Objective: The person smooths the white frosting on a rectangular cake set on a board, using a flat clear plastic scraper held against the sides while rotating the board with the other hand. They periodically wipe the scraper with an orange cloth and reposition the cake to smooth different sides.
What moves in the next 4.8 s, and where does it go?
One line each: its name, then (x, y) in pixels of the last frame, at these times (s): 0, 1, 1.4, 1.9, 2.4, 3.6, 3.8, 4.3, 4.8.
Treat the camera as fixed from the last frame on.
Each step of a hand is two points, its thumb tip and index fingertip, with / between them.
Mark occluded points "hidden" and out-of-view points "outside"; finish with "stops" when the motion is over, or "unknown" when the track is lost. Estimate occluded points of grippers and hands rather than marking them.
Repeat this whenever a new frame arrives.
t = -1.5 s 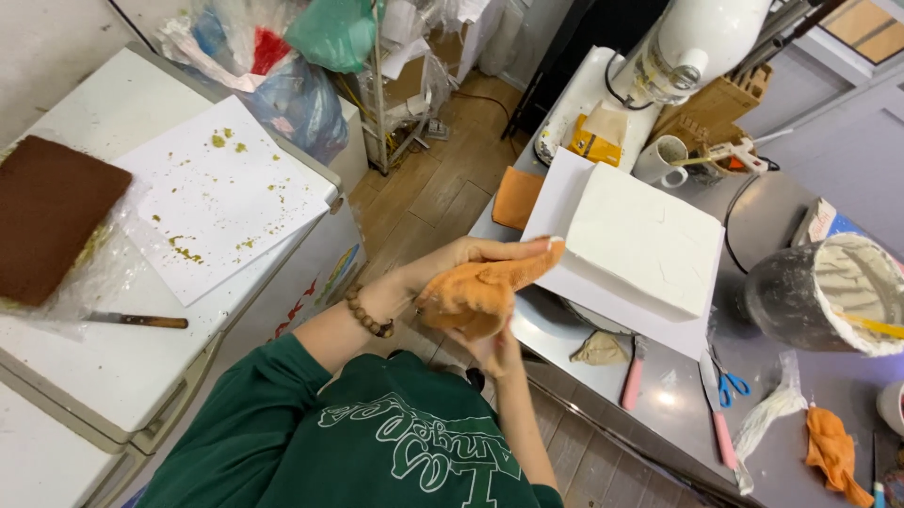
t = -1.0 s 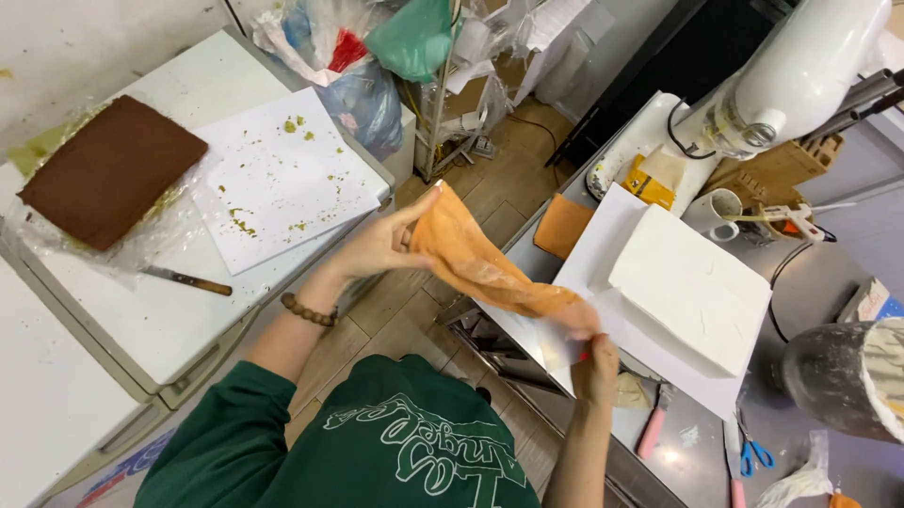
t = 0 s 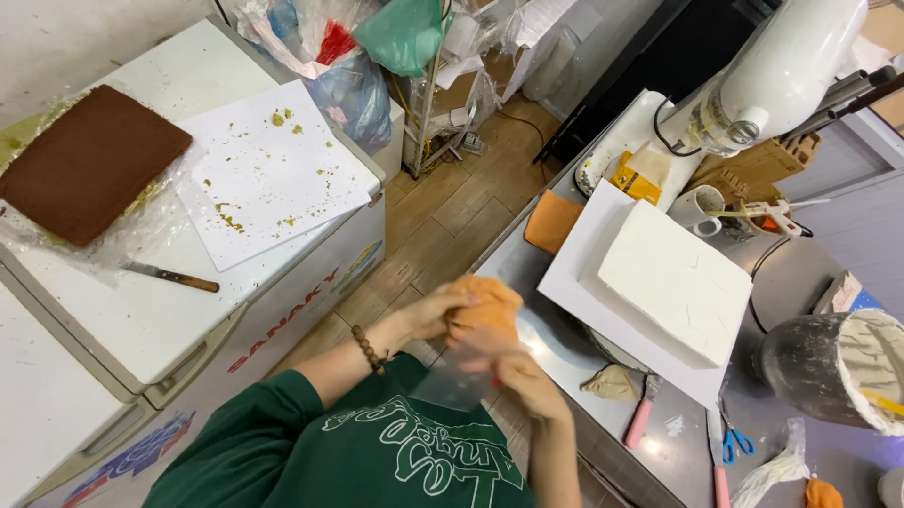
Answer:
crumpled orange cloth: (484, 310) (509, 276) (504, 305) (529, 313) (536, 308) stops
clear plastic scraper: (463, 374) (552, 351) (498, 356) (648, 406) (634, 356) (677, 355) (705, 362) (781, 392) (776, 372)
white frosted cake on a white board: (674, 281) (674, 281) (674, 281) (674, 281) (696, 296) (708, 301) stops
left hand: (479, 299)/(491, 296) (480, 274)/(505, 266) (483, 307)/(502, 302) (522, 291)/(518, 278) (559, 312)/(559, 315) (581, 347)/(573, 326) (579, 346)/(570, 326) (574, 341)/(564, 320) (577, 362)/(567, 356)
right hand: (500, 362)/(469, 368) (562, 351)/(562, 356) (502, 374)/(504, 343) (671, 421)/(676, 403) (643, 368)/(645, 368) (668, 368)/(676, 370) (695, 373)/(699, 377) (762, 408)/(772, 413) (754, 392)/(764, 383)

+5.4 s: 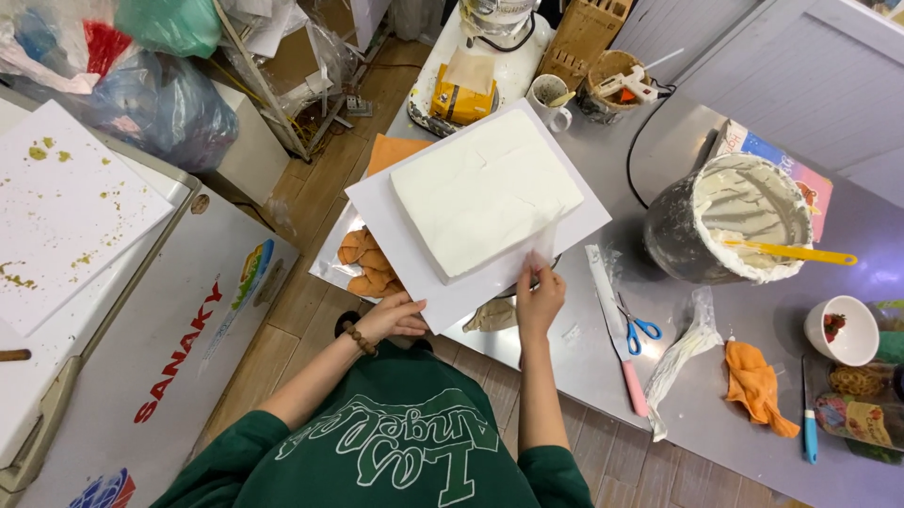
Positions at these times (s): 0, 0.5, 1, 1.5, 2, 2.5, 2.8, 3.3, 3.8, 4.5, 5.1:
clear plastic scraper: (537, 240) (473, 302) (533, 324) (574, 284) (577, 270) (525, 299) (528, 339) (588, 305) (605, 276) (547, 284) (571, 355)
white frosted cake on a white board: (486, 190) (485, 189) (481, 190) (479, 201) (486, 203) (482, 208) (487, 209) (499, 216) (501, 216) (504, 220) (521, 207)
left hand: (422, 301)/(428, 306) (437, 320)/(450, 313) (316, 247)/(382, 255) (363, 253)/(417, 278) (390, 266)/(437, 288) (425, 291)/(451, 302) (464, 321)/(484, 313) (357, 249)/(404, 254) (363, 253)/(420, 274) (387, 268)/(443, 291) (447, 282)/(471, 299)
right hand: (528, 269)/(534, 255) (474, 334)/(481, 319) (543, 348)/(549, 338) (567, 314)/(573, 301) (564, 300)/(571, 287) (511, 332)/(517, 314) (520, 374)/(526, 355) (581, 338)/(588, 325) (591, 304)/(597, 294) (532, 307)/(537, 292) (558, 387)/(564, 375)

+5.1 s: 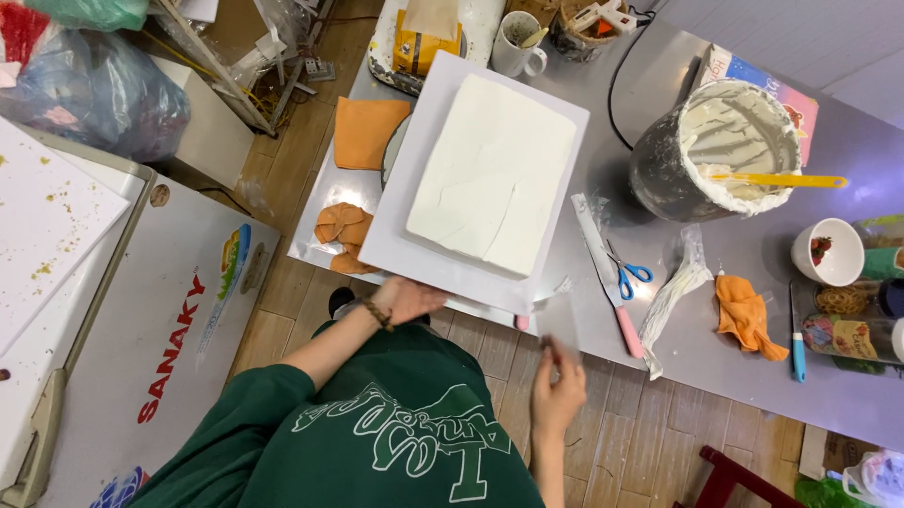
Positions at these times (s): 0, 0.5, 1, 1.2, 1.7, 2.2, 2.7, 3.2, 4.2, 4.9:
clear plastic scraper: (557, 320) (586, 257) (563, 244) (528, 262) (552, 309) (558, 245) (428, 187) (459, 161) (482, 142) (431, 133)
white frosted cake on a white board: (492, 174) (494, 166) (495, 167) (495, 165) (486, 156) (482, 151) (482, 151) (482, 151) (464, 142) (456, 142)
left hand: (424, 261)/(451, 274) (341, 236)/(408, 250) (365, 248)/(427, 265) (378, 251)/(438, 272) (412, 246)/(462, 270) (318, 202)/(352, 195) (312, 173)/(358, 188) (299, 169)/(345, 184) (308, 179)/(350, 202) (299, 173)/(345, 190)
right hand: (547, 354)/(551, 341) (574, 286)/(578, 275) (541, 274)/(546, 263) (515, 289)/(520, 274) (549, 347)/(558, 329) (582, 258)/(597, 243) (436, 168)/(444, 154) (464, 147)/(474, 137) (495, 129)/(509, 121) (437, 121)/(449, 109)

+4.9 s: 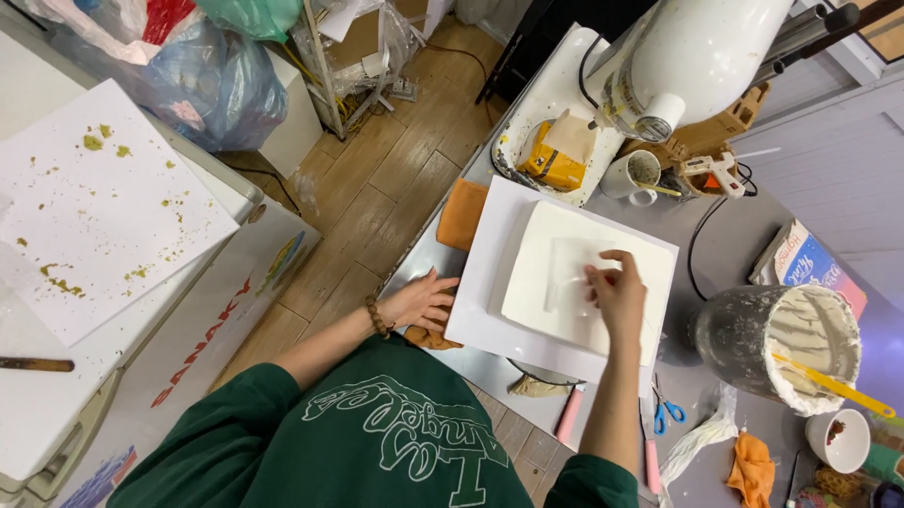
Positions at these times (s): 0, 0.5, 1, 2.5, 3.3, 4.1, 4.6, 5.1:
clear plastic scraper: (575, 275) (549, 284) (601, 279) (547, 265) (556, 259) (564, 247) (596, 267) (570, 261)
white frosted cake on a white board: (588, 281) (587, 281) (581, 282) (577, 283) (571, 283) (571, 285) (576, 293) (572, 299)
left hand: (433, 269)/(458, 281) (427, 271)/(455, 285) (414, 262)/(452, 276) (396, 238)/(441, 256) (395, 240)/(441, 257) (406, 250)/(454, 268) (418, 256)/(464, 274) (420, 251)/(467, 269)
right hand: (586, 269)/(600, 260) (567, 269)/(577, 255) (616, 274)/(627, 263) (558, 255)/(569, 245) (570, 248)/(580, 238) (579, 235)/(590, 226) (626, 260)/(640, 250) (587, 252)/(599, 240)

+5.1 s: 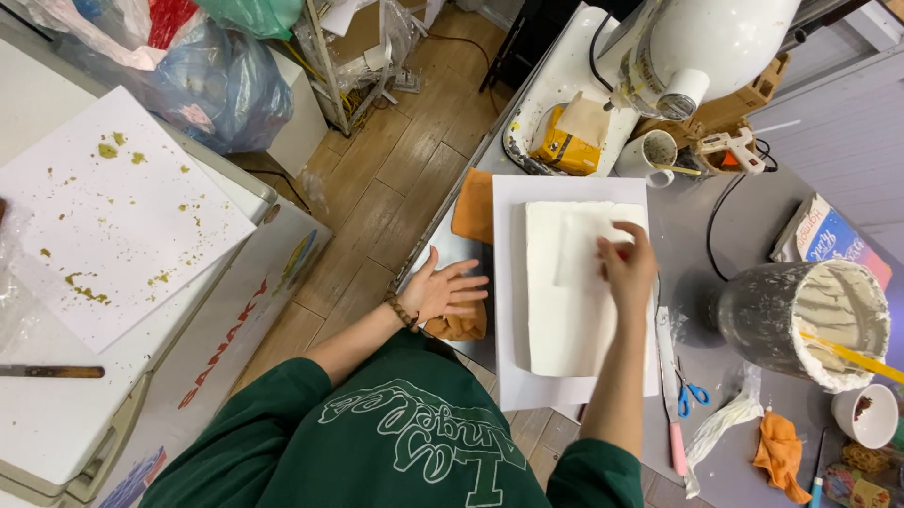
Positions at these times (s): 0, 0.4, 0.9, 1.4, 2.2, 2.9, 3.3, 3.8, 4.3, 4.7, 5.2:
clear plastic scraper: (582, 250) (573, 269) (600, 299) (540, 269) (563, 291) (658, 331) (555, 272) (655, 321) (562, 286) (656, 341) (574, 306)
white frosted cake on a white board: (585, 288) (589, 292) (590, 289) (592, 300) (601, 310) (602, 308) (602, 312) (605, 310) (614, 317) (613, 314) (622, 319)
left hand: (430, 247)/(477, 262) (425, 225)/(473, 235) (424, 222)/(471, 238) (415, 218)/(465, 236) (434, 253)/(472, 278) (434, 258)/(471, 284) (444, 258)/(481, 291) (447, 256)/(482, 291) (467, 273)/(493, 314) (460, 265)/(493, 297) (449, 257)/(488, 282)
right hand: (599, 240)/(611, 227) (599, 266)/(613, 253) (625, 295)/(642, 287) (561, 257)/(575, 247) (589, 288)/(605, 277) (685, 331)/(706, 328) (571, 264)/(585, 251) (679, 319)/(700, 313) (580, 275)/(595, 261) (673, 340)/(693, 333) (592, 294)/(605, 282)

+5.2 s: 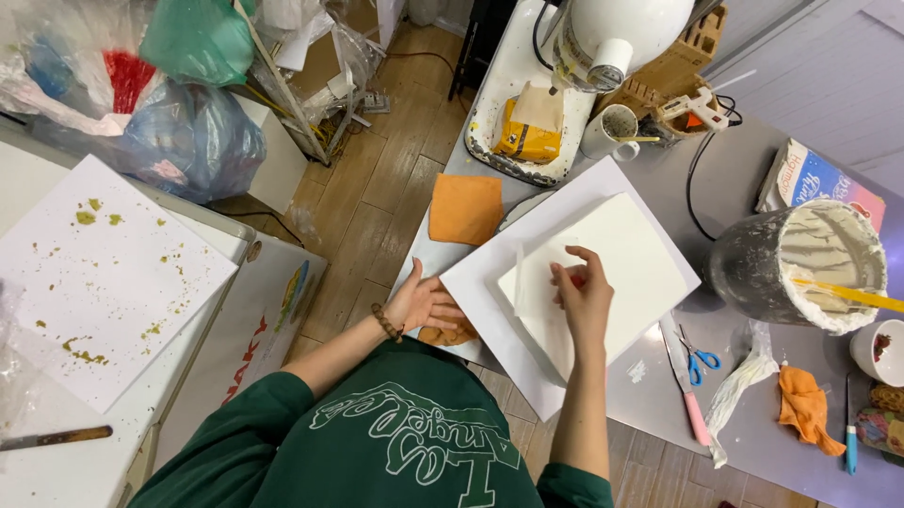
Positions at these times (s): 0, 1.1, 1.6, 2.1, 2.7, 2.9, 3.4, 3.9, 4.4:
clear plastic scraper: (540, 282) (633, 266) (574, 237) (578, 231) (676, 276) (738, 339) (615, 294) (559, 235) (684, 299)
white frosted cake on a white board: (592, 286) (590, 274) (592, 268) (591, 267) (591, 270) (592, 269) (586, 238) (573, 246) (584, 248)
left hand: (413, 257)/(459, 276) (407, 264)/(457, 279) (426, 279)/(468, 297) (446, 286)/(483, 304) (444, 272)/(472, 281) (455, 279)/(472, 285) (409, 241)/(450, 255) (420, 269)/(453, 283) (415, 239)/(445, 254)
right hand: (554, 266)/(565, 253) (651, 257)/(667, 246) (584, 223)/(594, 209) (592, 218)/(604, 202) (699, 270)/(716, 260) (765, 352)/(790, 340) (638, 298)/(644, 288) (575, 227)/(583, 218) (703, 303)/(715, 295)

